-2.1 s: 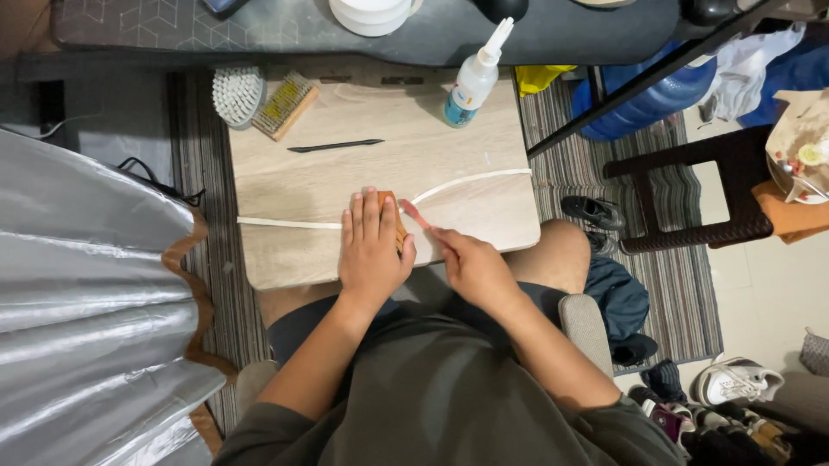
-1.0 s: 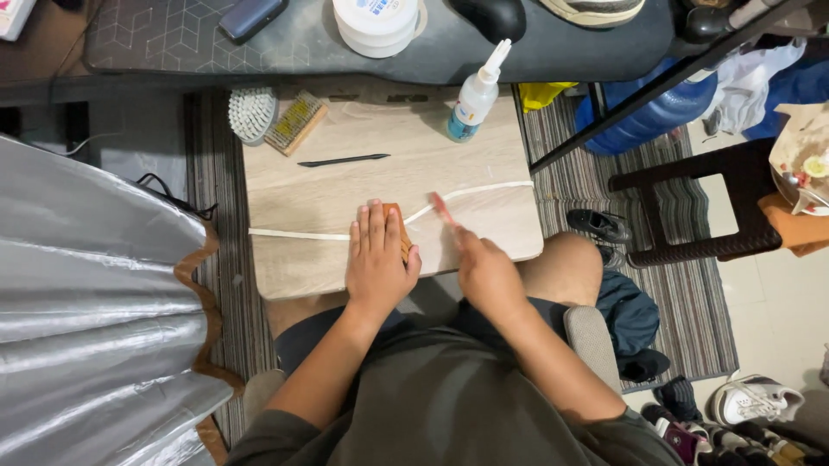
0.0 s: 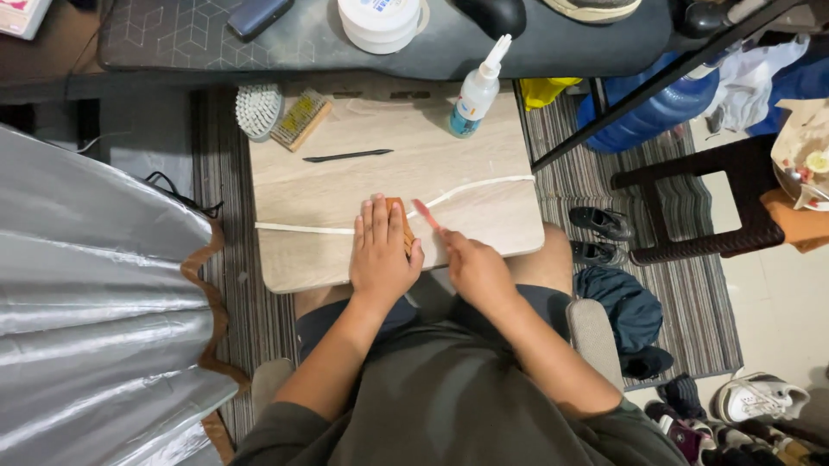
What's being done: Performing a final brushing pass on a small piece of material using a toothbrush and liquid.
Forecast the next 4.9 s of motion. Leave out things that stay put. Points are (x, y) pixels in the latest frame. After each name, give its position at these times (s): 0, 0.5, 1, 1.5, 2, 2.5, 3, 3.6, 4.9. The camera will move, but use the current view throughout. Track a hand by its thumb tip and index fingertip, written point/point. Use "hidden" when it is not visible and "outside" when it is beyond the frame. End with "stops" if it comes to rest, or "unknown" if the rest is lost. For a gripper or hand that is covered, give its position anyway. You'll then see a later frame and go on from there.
pink toothbrush: (433, 223) (425, 232) (451, 216) (465, 209) (448, 218) (429, 232) (435, 224) (445, 214) (454, 207)
right hand: (449, 250)/(443, 237) (435, 258)/(428, 245) (463, 246)/(460, 234) (479, 236)/(475, 226) (465, 246)/(460, 236) (446, 257)/(441, 249) (452, 254)/(452, 246) (461, 246)/(455, 231) (466, 233)/(464, 221)

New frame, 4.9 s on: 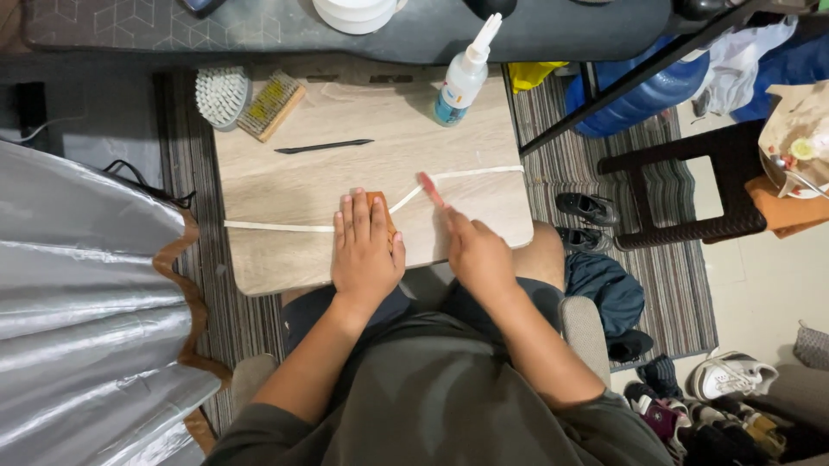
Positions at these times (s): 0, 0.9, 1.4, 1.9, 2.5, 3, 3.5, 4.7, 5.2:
pink toothbrush: (439, 202) (414, 225) (431, 212) (422, 216) (417, 227) (437, 208) (429, 216) (433, 205) (417, 218)
right hand: (452, 230)/(450, 216) (434, 252)/(426, 241) (444, 235)/(438, 215) (440, 236)/(434, 226) (434, 246)/(426, 234) (451, 229)/(446, 218) (445, 238)/(439, 227) (450, 225)/(445, 216) (435, 239)/(430, 229)

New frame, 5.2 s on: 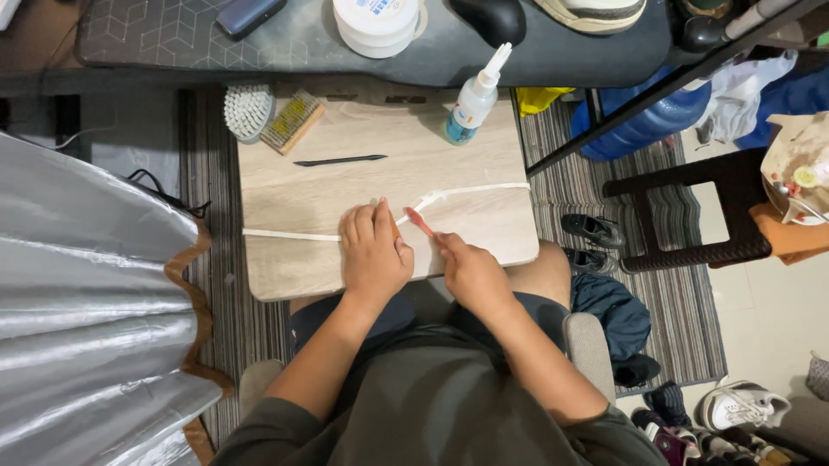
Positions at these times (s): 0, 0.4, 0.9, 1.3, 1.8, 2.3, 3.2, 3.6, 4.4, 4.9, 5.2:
pink toothbrush: (427, 230) (432, 229) (425, 230) (444, 217) (422, 231) (415, 242) (426, 226) (421, 231) (409, 238) (439, 214) (413, 235)
right hand: (444, 251)/(440, 242) (447, 250)/(444, 239) (439, 254)/(437, 245) (459, 237)/(457, 229) (440, 250)/(434, 241) (431, 262)/(423, 253) (443, 247)/(439, 237) (438, 254)/(433, 245) (425, 261)/(420, 250) (455, 236)/(452, 227) (432, 255)/(426, 244)

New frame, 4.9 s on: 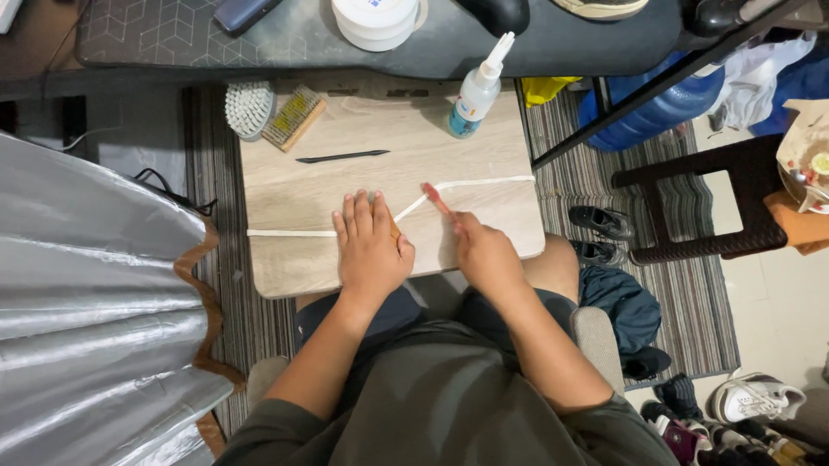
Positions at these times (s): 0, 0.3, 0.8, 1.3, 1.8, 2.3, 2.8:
pink toothbrush: (443, 208) (416, 230) (440, 211) (439, 210) (414, 231) (445, 203) (419, 227)
right hand: (459, 230)/(455, 221) (436, 250)/(429, 239) (458, 231)/(453, 224) (455, 231)/(451, 222) (432, 252)/(425, 243) (460, 224)/(457, 214) (436, 247)/(433, 238)

